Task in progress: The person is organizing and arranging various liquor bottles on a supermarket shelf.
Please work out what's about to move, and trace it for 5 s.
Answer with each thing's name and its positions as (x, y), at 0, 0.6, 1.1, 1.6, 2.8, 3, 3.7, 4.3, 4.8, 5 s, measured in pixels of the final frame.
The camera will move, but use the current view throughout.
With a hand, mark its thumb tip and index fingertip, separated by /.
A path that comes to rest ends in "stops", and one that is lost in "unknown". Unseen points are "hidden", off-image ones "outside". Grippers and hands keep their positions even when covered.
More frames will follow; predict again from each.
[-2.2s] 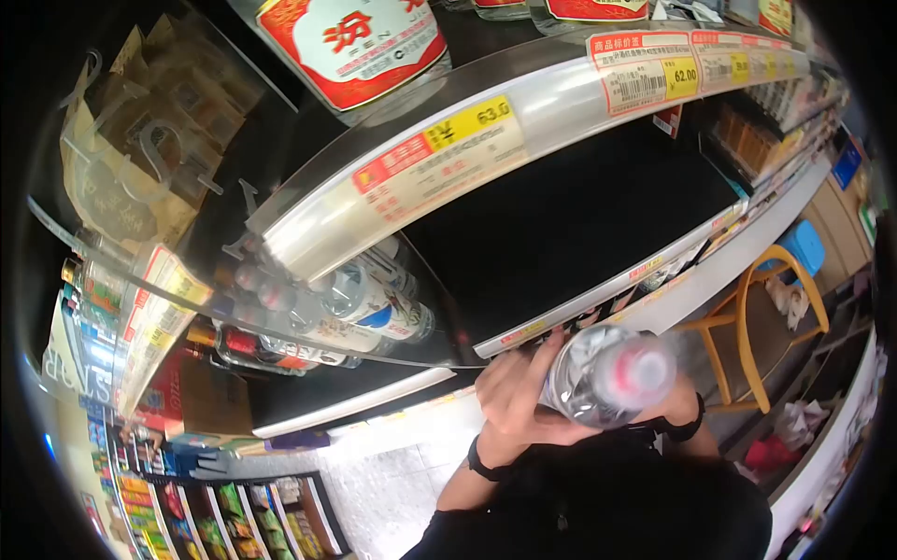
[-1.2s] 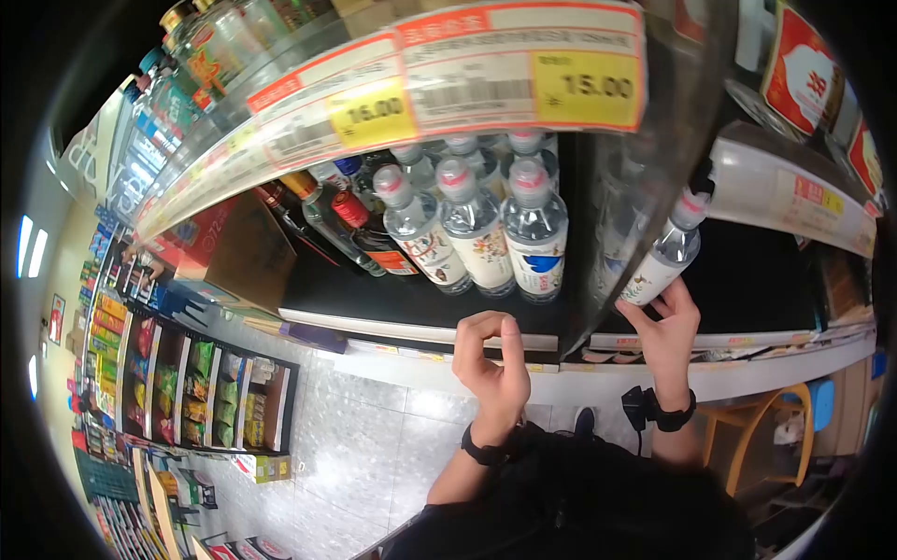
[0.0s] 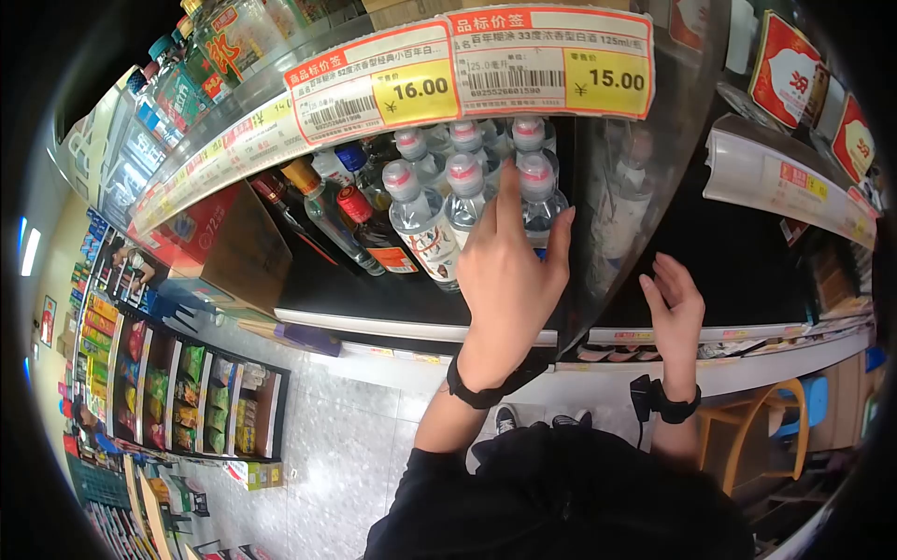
clear pink-capped bottle with blue butterfly label: (540, 210) (530, 274) (518, 314) (510, 418) (640, 251) (638, 248) (623, 196) stops
clear pink-capped bottle with cream floral label: (468, 210) (468, 210) (468, 210) (468, 210) (468, 210) (468, 210) (468, 210) (468, 210) (479, 220) (479, 262)
left hand: (561, 211)/(504, 161) (520, 244)/(479, 219) (546, 337)/(475, 272) (486, 512)/(407, 410) (663, 386)/(627, 297) (653, 361)/(610, 290) (646, 332)/(621, 277) (460, 331)/(477, 299) (442, 310)/(455, 272) (448, 330)/(451, 286)
right hand: (645, 279)/(657, 256) (667, 302)/(676, 288) (651, 324)/(662, 314) (597, 429)/(625, 385) (618, 295)/(651, 259) (617, 290)/(651, 256) (604, 228)/(638, 204) (495, 347)/(520, 288) (469, 268)/(509, 217) (471, 301)/(507, 243)

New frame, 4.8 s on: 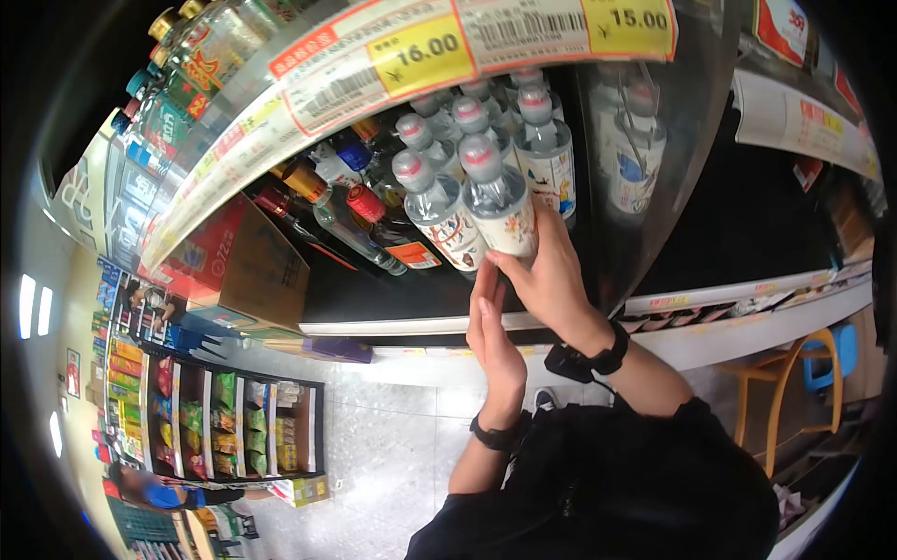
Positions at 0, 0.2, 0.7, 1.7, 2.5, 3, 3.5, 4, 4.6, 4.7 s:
clear pink-capped bottle with cream floral label: (498, 203) (504, 247) (719, 368) (656, 196) (643, 166) stops
clear pink-capped bottle with red branch label: (443, 217) (443, 217) (443, 217) (443, 217) (443, 217) (446, 220) (446, 222) (473, 226) (514, 257) (519, 302)
left hand: (473, 302)/(479, 261) (482, 322)/(477, 275) (658, 442)/(648, 356) (670, 269)/(626, 230) (557, 326)/(568, 322) (488, 245)/(429, 242) (483, 249)/(434, 245) (511, 264)/(462, 246) (516, 324)/(492, 285) (530, 358)/(498, 307)
right hand: (493, 254)/(528, 196) (501, 288)/(530, 222) (667, 358)/(673, 319) (641, 224)/(669, 181) (666, 254)/(691, 224) (607, 344)/(618, 328) (542, 354)/(543, 334) (540, 349)/(545, 305) (515, 317)/(540, 249) (531, 334)/(554, 269)

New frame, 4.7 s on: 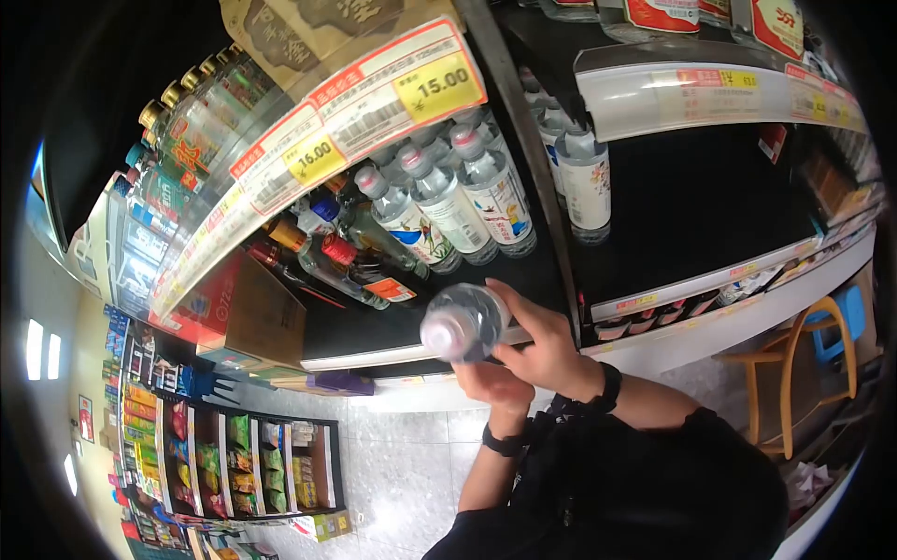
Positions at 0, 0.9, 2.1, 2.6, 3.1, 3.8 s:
clear pink-capped bottle with red branch label: (465, 322) (631, 228) (597, 202) stops
clear pink-capped bottle with blue-yellow illustrated label: (495, 196) (495, 196) (495, 196) (498, 189) (491, 193) (488, 245)
left hand: (489, 371)/(461, 329) (677, 362)/(614, 274) (615, 359)/(615, 336) (530, 230)/(479, 225) (519, 221)/(482, 226) (531, 275)/(490, 270)
right hand: (490, 350)/(498, 288) (618, 287)/(641, 230) (594, 253)/(615, 203) (648, 282)/(662, 253) (652, 298)/(661, 275) (616, 317)/(624, 294)

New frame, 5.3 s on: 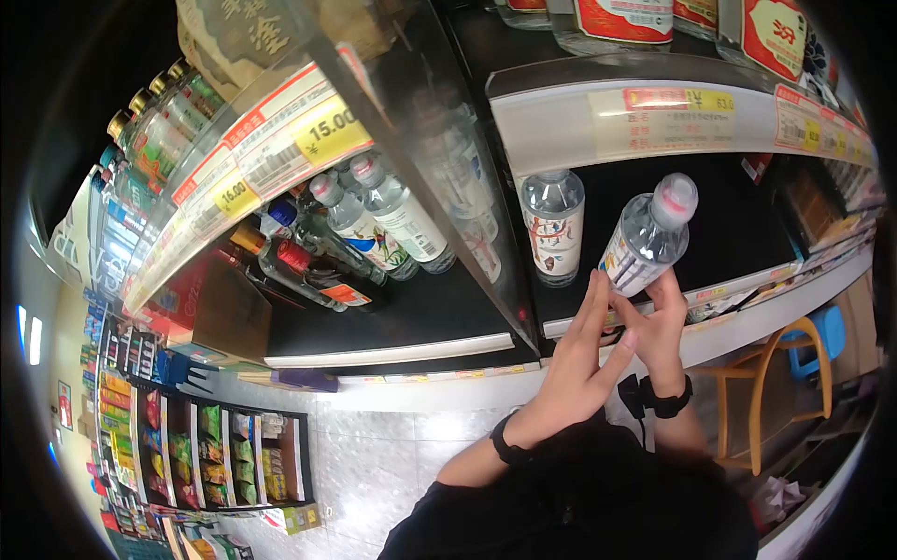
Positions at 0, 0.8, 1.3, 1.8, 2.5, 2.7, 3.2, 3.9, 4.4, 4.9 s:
clear pink-capped bottle with blue-yellow illustrated label: (645, 241) (606, 204) (606, 194) (606, 194) (606, 194) (606, 194) (606, 194) (606, 194) (606, 194) hidden
clear pink-capped bottle with pale green text label: (404, 217) (404, 217) (404, 217) (403, 214) (402, 269) (408, 295) (553, 449) (643, 263) (626, 230) (612, 209)
left hand: (632, 333)/(599, 272) (556, 346)/(555, 331) (414, 340)/(432, 342) (358, 311)/(395, 282) (367, 334)/(393, 290) (366, 362)/(387, 312) (505, 487)/(514, 416) (624, 345)/(604, 281) (618, 324)/(596, 286) (637, 301)/(606, 266)
right hand: (607, 294)/(634, 249) (593, 252)/(623, 208) (501, 387)/(508, 364) (410, 259)/(436, 205) (399, 316)/(427, 256) (399, 344)/(427, 281) (540, 419)/(561, 378) (610, 297)/(660, 246) (609, 291)/(647, 246) (609, 255)/(634, 215)

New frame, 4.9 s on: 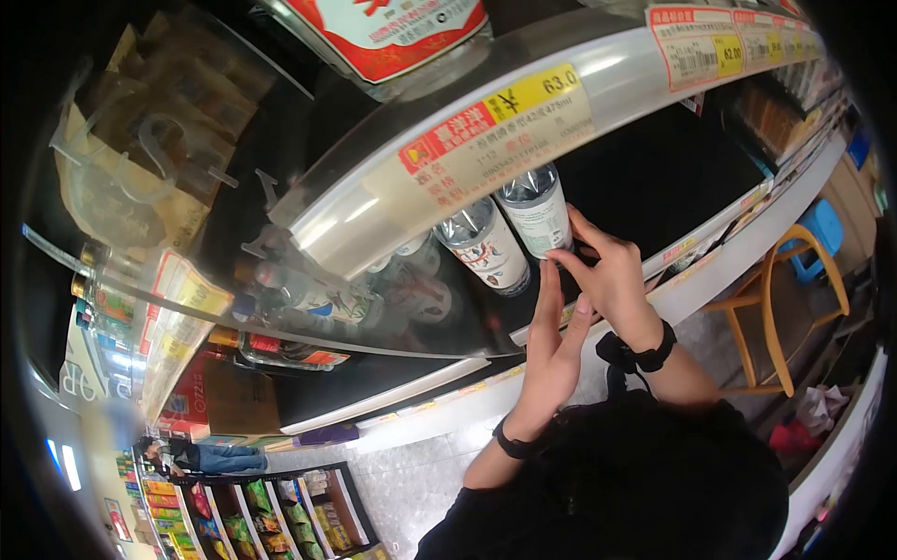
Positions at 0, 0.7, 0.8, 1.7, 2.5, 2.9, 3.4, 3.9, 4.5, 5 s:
clear pink-capped bottle with pale green text label: (535, 210) (515, 204) (515, 204) (515, 204) (515, 204) (515, 204) (515, 204) (515, 204) (515, 204) hidden
clear pink-capped bottle with blue butterfly and leaf label: (322, 297) (322, 297) (322, 297) (315, 294) (358, 405) (495, 486) (609, 262) (572, 234) (548, 217) (530, 195)
left hand: (584, 298)/(551, 266) (511, 360)/(536, 355) (471, 390)/(506, 380) (328, 374)/(342, 339) (353, 418)/(350, 386) (448, 500)/(440, 456) (598, 365)/(562, 301) (586, 334)/(546, 285) (591, 309)/(544, 269) (592, 290)/(541, 254)
right hand: (551, 254)/(566, 204) (563, 312)/(561, 286) (536, 376)/(524, 356) (335, 316)/(340, 270) (375, 418)/(364, 373) (492, 456)/(492, 414) (592, 309)/(622, 245) (561, 278)/(581, 216) (560, 265)/(571, 212) (546, 236)/(552, 191)

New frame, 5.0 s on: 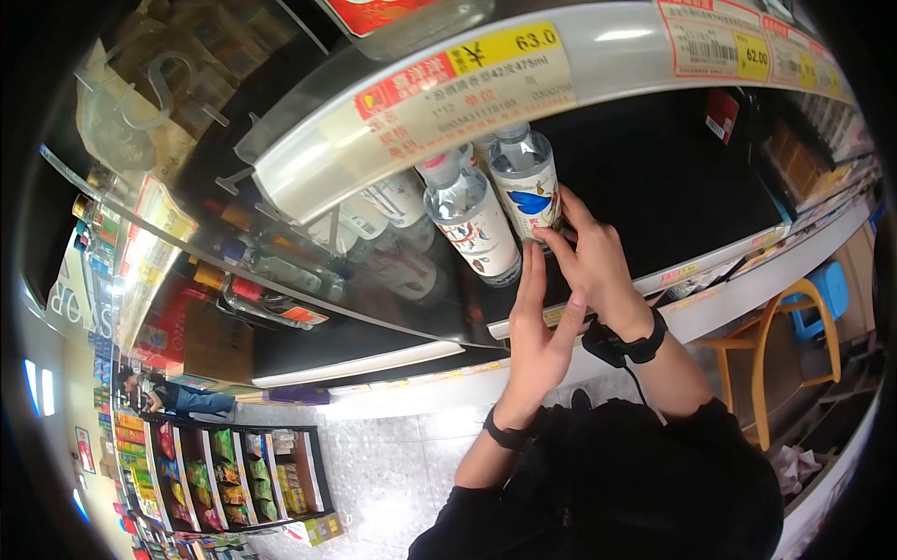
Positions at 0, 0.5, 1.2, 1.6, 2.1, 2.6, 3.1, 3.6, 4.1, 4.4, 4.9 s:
clear pink-capped bottle with blue-yellow striped label: (396, 183) (396, 183) (396, 183) (396, 183) (400, 191) (386, 233) (356, 270) (409, 429) (617, 313) (562, 230) (538, 221)
left hand: (576, 292)/(532, 245) (559, 302)/(550, 274) (377, 375)/(400, 383) (339, 357)/(355, 366) (326, 350)/(345, 357) (327, 337)/(347, 337) (332, 337)/(332, 297) (370, 485)/(349, 436) (553, 428)/(536, 331) (575, 369)/(531, 272) (573, 324)/(522, 259)
right hand: (540, 228)/(555, 183) (530, 214)/(546, 179) (411, 418)/(392, 398) (334, 278)/(357, 226) (368, 204)/(404, 164) (365, 252)/(395, 213) (340, 316)/(354, 264) (382, 441)/(384, 387) (557, 358)/(616, 295) (557, 289)/(600, 217) (541, 264)/(574, 199)

